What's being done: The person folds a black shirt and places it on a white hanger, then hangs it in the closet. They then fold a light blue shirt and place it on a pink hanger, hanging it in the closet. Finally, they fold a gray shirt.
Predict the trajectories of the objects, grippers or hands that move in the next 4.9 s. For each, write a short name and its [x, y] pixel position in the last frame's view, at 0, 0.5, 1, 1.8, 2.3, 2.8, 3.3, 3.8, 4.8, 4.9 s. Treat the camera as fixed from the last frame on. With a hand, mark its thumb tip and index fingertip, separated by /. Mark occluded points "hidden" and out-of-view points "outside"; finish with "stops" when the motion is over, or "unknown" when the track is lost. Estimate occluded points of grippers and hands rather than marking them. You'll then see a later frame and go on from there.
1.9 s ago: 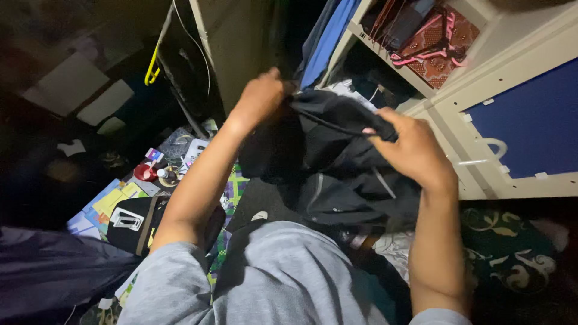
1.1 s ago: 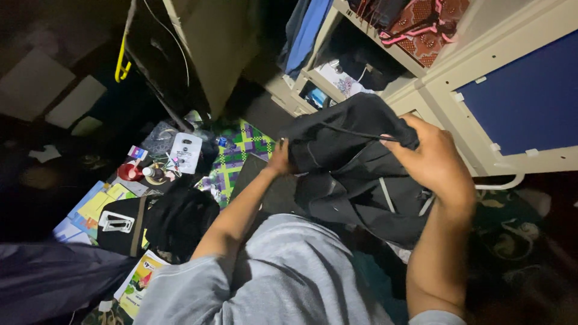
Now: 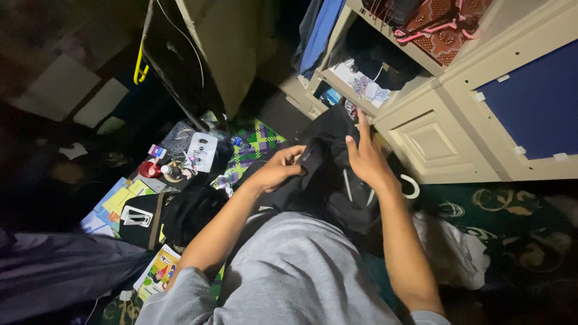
black hooded shirt: [325, 173] [313, 167] [315, 168] [316, 164] [317, 162] [318, 164] [330, 159] [310, 177] stops
white plastic hanger: [364, 188] [360, 186] [359, 187] [354, 189] [352, 190] [354, 189] [368, 176] [357, 179] stops
left hand: [307, 172]/[315, 151] [308, 162]/[307, 148] [319, 163]/[309, 149] [309, 161]/[304, 151] [312, 159]/[313, 153] [303, 188]/[303, 166] [283, 167]/[281, 163] [264, 160]/[270, 159] [267, 165]/[269, 166] [258, 162]/[259, 164]
right hand: [351, 138]/[360, 108] [323, 156]/[319, 149] [322, 155]/[322, 149] [325, 152]/[326, 148] [324, 152]/[327, 149] [329, 146]/[334, 143] [350, 139]/[351, 131] [315, 159]/[315, 158] [315, 157]/[314, 158] [322, 155]/[321, 150]

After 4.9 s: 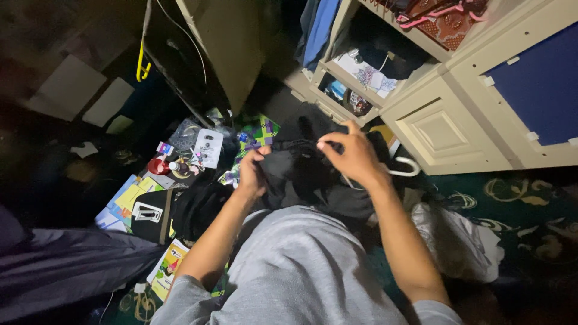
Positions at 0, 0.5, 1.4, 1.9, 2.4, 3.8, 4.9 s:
black hooded shirt: [312, 170] [326, 149] [369, 154] [379, 139] [408, 148] [351, 122] [367, 101]
white plastic hanger: [363, 173] [385, 165] [416, 142] [443, 123] [438, 101] [371, 71] [387, 43]
left hand: [260, 157]/[262, 159] [251, 151]/[253, 154] [349, 114]/[341, 111] [349, 80]/[349, 69] [364, 111]/[363, 104] [379, 72]/[348, 84] [381, 33]/[353, 50]
right hand: [324, 147]/[322, 142] [357, 130]/[353, 123] [389, 131]/[376, 129] [529, 71]/[510, 89] [438, 51]/[455, 97] [437, 94]/[455, 84] [398, 139]/[399, 137]

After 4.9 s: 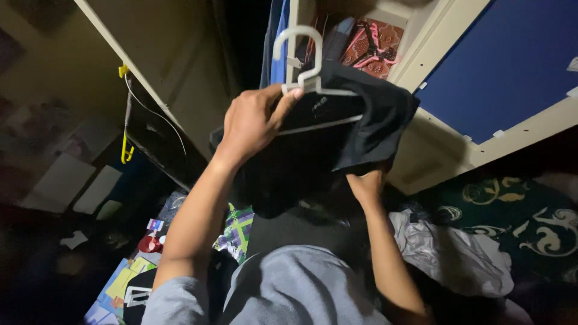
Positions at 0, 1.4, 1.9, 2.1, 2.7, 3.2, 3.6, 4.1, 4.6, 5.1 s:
black hooded shirt: [316, 144] [331, 144] [329, 175] [322, 183] [329, 178] [319, 170] [316, 202] [294, 214] [286, 201] [291, 212]
white plastic hanger: [305, 101] [299, 105] [317, 154] [318, 156] [313, 153] [291, 166] [275, 175] [254, 187] hidden hidden
left hand: [297, 96]/[283, 110] [284, 101]/[279, 111] [329, 233]/[313, 219] [321, 230]/[319, 228] [312, 208]/[318, 207] [315, 198]/[311, 190] [314, 195]/[311, 189] [297, 173]/[294, 171] [279, 159]/[275, 163] [284, 166]/[282, 171]
right hand: [357, 171]/[358, 170] [351, 182]/[354, 174] [337, 171]/[347, 159] [344, 170]/[350, 163] [337, 159]/[343, 156] [334, 147]/[336, 131] [325, 145]/[334, 159] [304, 182]/[306, 175] [292, 167]/[286, 161] [291, 170]/[294, 165]

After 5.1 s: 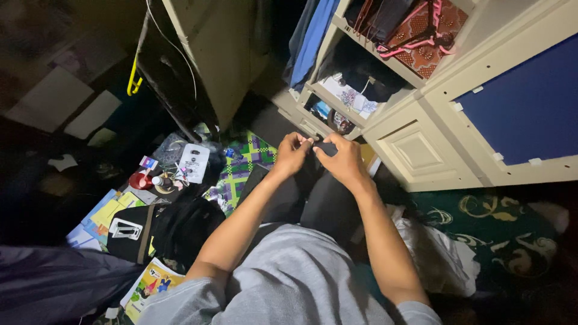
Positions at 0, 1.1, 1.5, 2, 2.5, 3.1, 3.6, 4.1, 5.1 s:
black hooded shirt: [309, 190] [305, 188] [297, 188] [289, 187] [293, 178] [317, 158] [333, 147] [355, 174] [363, 170]
white plastic hanger: hidden hidden hidden [257, 157] [263, 145] [325, 133] [362, 130] [403, 139] [387, 136]
left hand: [311, 140]/[306, 145] [284, 139]/[280, 143] [270, 144]/[266, 149] [251, 164]/[251, 181] [270, 156]/[266, 157] [309, 145]/[310, 126] [318, 121]/[313, 119] [288, 126]/[285, 120] [338, 148]/[329, 141]
right hand: [321, 148]/[325, 144] [312, 159]/[311, 153] [309, 167]/[308, 160] [312, 173]/[305, 164] [330, 180]/[324, 172] [363, 138]/[371, 122] [356, 100]/[373, 124] [440, 88]/[450, 118] [402, 99]/[411, 130]

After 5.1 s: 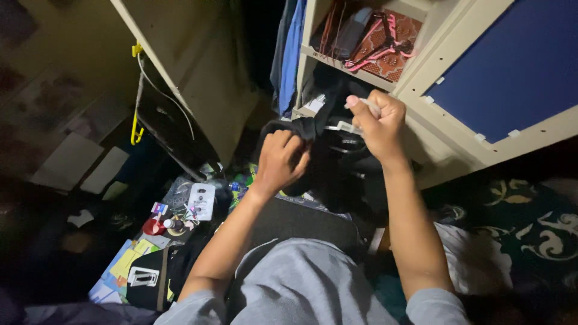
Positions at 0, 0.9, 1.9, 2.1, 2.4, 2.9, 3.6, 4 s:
black hooded shirt: [334, 167] [328, 180] [314, 166] [307, 165] [295, 156] [311, 166] [317, 176] [323, 177]
white plastic hanger: [346, 132] [352, 140] [318, 130] [307, 124] [292, 110] [315, 124] [342, 136] [362, 147]
left hand: [310, 152]/[300, 148] [311, 227]/[306, 217] [302, 140]/[293, 139] [291, 134]/[282, 134] [279, 122]/[268, 124] [302, 132]/[292, 128] [281, 145]/[284, 116] [263, 151]/[266, 149]
right hand: [349, 98]/[365, 123] [352, 103]/[378, 125] [358, 135]/[355, 126] [364, 125]/[375, 127] [337, 199]/[337, 204] [337, 100]/[332, 93] [363, 97]/[352, 102] [383, 105]/[374, 114]

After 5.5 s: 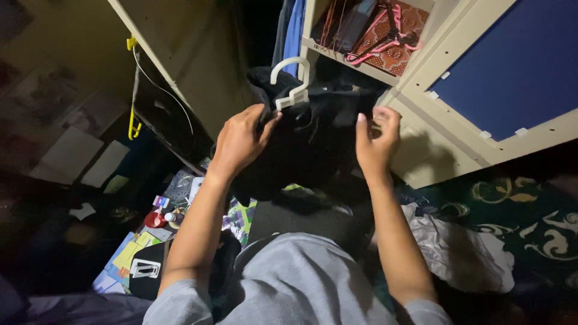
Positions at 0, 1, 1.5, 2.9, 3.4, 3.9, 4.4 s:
black hooded shirt: [307, 144] [303, 180] [301, 172] [326, 156] [303, 138] [236, 67] [225, 42]
white plastic hanger: [294, 106] [295, 133] [294, 127] [337, 91] [299, 95] [239, 28] [220, 25]
left hand: [276, 121]/[264, 124] [276, 139]/[263, 141] [273, 134]/[259, 138] [310, 145]/[302, 141] [222, 94]/[220, 109] [233, 58]/[232, 66] [222, 56]/[218, 58]
right hand: [363, 115]/[378, 110] [361, 152]/[359, 154] [361, 156]/[359, 140] [390, 133]/[390, 136] [366, 125]/[366, 121] [277, 83]/[285, 83] [217, 90]/[222, 89]

